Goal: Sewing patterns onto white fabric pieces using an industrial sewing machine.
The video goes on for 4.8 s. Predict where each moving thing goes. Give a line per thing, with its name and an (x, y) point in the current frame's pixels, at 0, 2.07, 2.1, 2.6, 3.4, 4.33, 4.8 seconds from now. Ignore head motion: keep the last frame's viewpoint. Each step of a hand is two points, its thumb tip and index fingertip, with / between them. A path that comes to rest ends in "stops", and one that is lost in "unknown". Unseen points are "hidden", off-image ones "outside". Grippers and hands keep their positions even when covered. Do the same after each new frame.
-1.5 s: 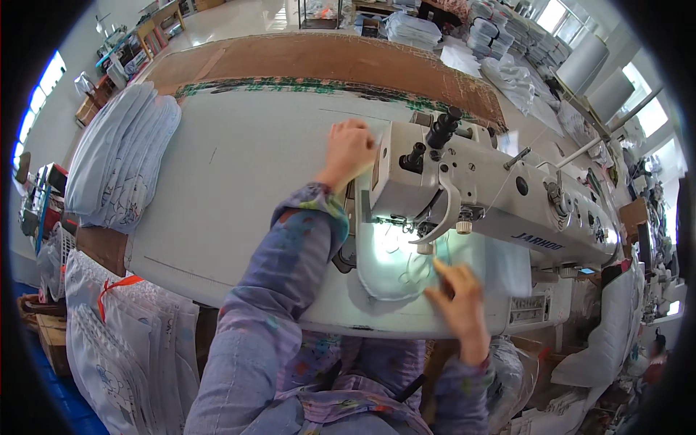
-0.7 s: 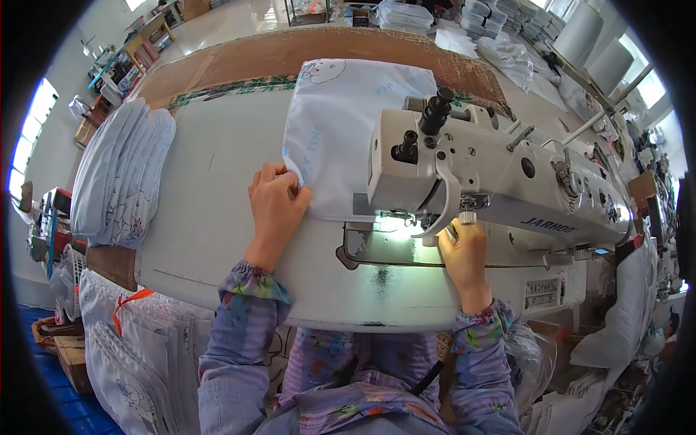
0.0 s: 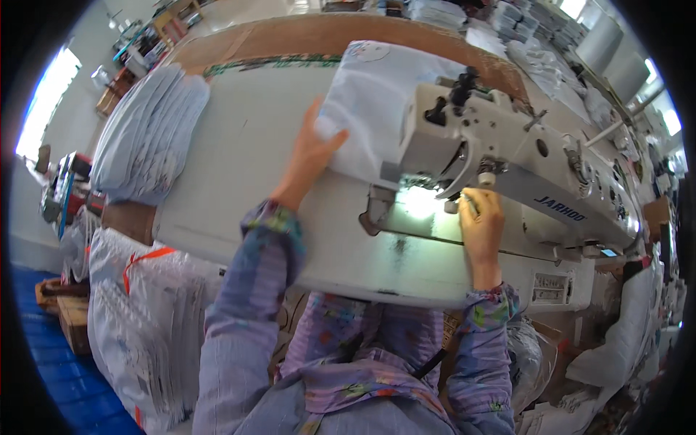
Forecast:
white cartoon-print fabric piece: (381, 111) (114, 342) stops
white cartoon-print fabric piece: (128, 128) (128, 128) (128, 128) (128, 128) (134, 129) (281, 206) (306, 215)
small dark thread snips: (472, 203) (307, 218) (310, 220) (349, 254) (412, 306) (386, 260) (409, 274)
left hand: (345, 136)/(329, 106) (186, 266)/(184, 257) (175, 256)/(172, 247) (153, 161)/(134, 142) (153, 152)/(147, 140) (360, 288)/(366, 281) (372, 228)/(387, 211)
right hand: (466, 202)/(470, 194) (317, 243)/(298, 222) (291, 264)/(269, 246) (366, 296)/(352, 289) (398, 296)/(385, 296) (373, 255)/(373, 230) (400, 270)/(402, 252)

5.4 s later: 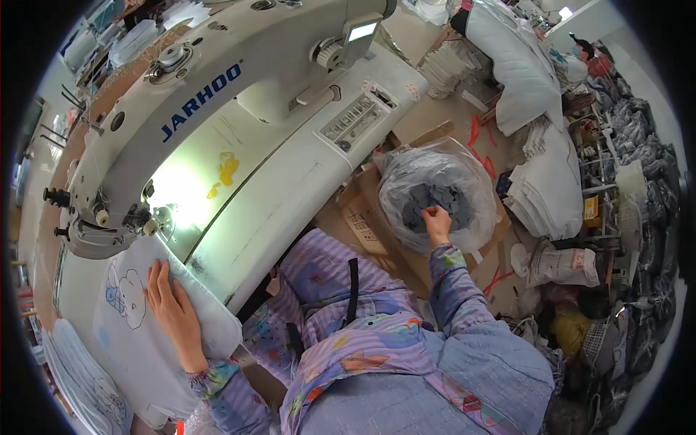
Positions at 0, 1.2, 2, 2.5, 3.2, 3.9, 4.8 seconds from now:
small grey fabric patch: hidden hidden hidden hidden (230, 246) (181, 267) (168, 242)
small dark thread snips: hidden hidden hidden hidden (270, 239) (245, 289) (228, 259)
clear plastic bag of grey patches: (437, 199) (437, 199) (432, 195) (437, 200) (424, 205) stops
right hand: (423, 210)/(428, 211) (430, 206)/(431, 206) (447, 192)/(450, 193) (456, 184)/(460, 184) (259, 239)/(249, 236) (239, 298)/(218, 287) (218, 265)/(202, 250)

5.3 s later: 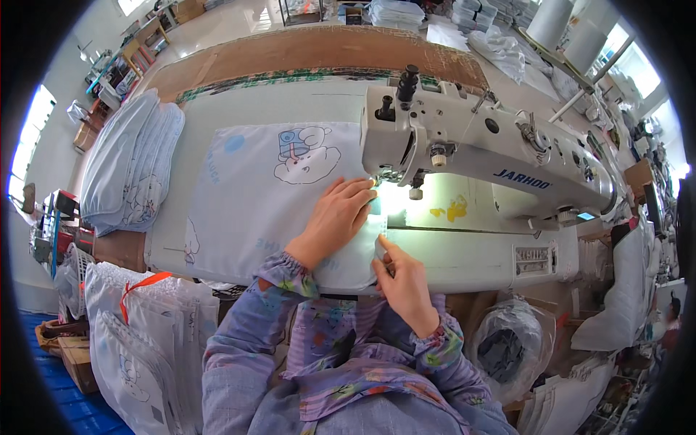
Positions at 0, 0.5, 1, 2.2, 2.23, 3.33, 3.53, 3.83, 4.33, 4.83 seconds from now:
white cartoon-print fabric piece: (285, 204) (284, 199) (284, 184) (364, 279) (365, 279) (363, 264) (362, 265) (362, 265) (424, 229) (428, 224)
small grey fabric patch: (374, 202) (371, 197) (369, 179) (375, 190) (376, 190) hidden hidden hidden (377, 195) (365, 188)
small dark thread snips: (389, 266) (388, 269) (390, 243) (455, 316) (453, 317) (443, 337) (443, 335) (445, 330) (462, 312) (478, 294)
left hand: (367, 208)/(373, 194) (362, 210)/(369, 204) (361, 192)/(368, 186) (375, 222)/(372, 195) (376, 223)/(372, 196) (373, 207)/(368, 186) (374, 207)/(368, 186) (372, 208)/(366, 187) (367, 215)/(369, 201) (360, 210)/(353, 206)
right hand: (377, 262)/(380, 237) (374, 267)/(376, 242) (378, 244)/(379, 223) (434, 312)/(434, 299) (433, 313)/(432, 299) (421, 338)/(416, 318) (423, 343)/(413, 336) (426, 341)/(416, 337) (444, 173)/(451, 168) (370, 217)/(383, 211)

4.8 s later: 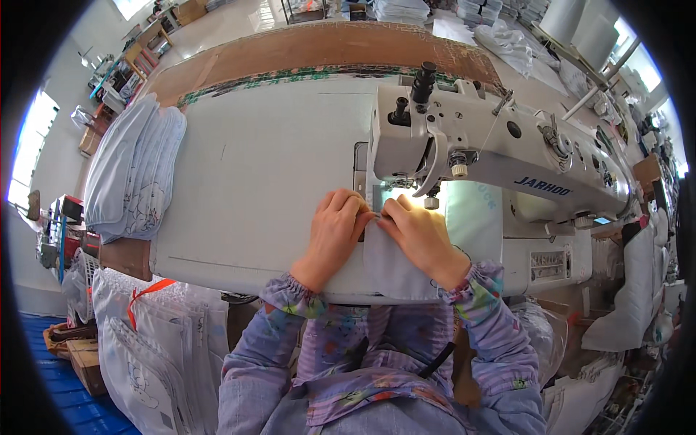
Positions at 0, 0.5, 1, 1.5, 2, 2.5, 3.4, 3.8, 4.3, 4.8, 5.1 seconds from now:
white cartoon-print fabric piece: (440, 228) (435, 232) (432, 210) (428, 197) (345, 109) (354, 114) (332, 92) (52, 317) (143, 385) (135, 398) (133, 391)
small grey fabric patch: (375, 199) (378, 205) (306, 278) (208, 375) outside stops
small dark thread snips: (492, 300) (507, 281) (506, 268) (506, 254) (480, 230) (451, 205) hidden hidden hidden hidden hidden
left hand: (369, 215)/(362, 211) (379, 232)/(375, 209) (383, 220)/(375, 198) (365, 147)/(353, 142) (319, 186)/(313, 175) (321, 165)/(309, 168) (304, 140)/(318, 115) (96, 398)/(87, 390) (168, 434)/(156, 428) (173, 375)/(144, 367) (163, 369)/(140, 368)
right hand: (380, 223)/(393, 216) (496, 280)/(511, 256) (487, 265)/(502, 244) (485, 265)/(500, 236) (464, 189)/(466, 194) (440, 202)/(447, 198) (449, 191)/(447, 176) (456, 182)/(460, 171) (458, 178)/(458, 173) (458, 179)/(457, 173) (464, 179)/(465, 174)

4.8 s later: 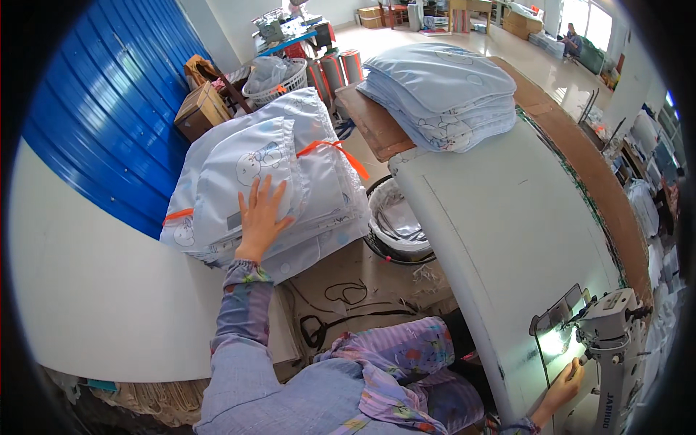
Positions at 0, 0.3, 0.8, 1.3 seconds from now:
white cartoon-print fabric piece: (437, 78) (437, 78) (437, 77) (511, 228)
left hand: (290, 216)/(283, 183) (288, 202)/(274, 176) (438, 106)/(440, 92) (498, 318)/(508, 313)
right hand: (573, 365)/(576, 362) (575, 370)/(577, 368) (549, 401)/(553, 396) (515, 353)/(533, 336)

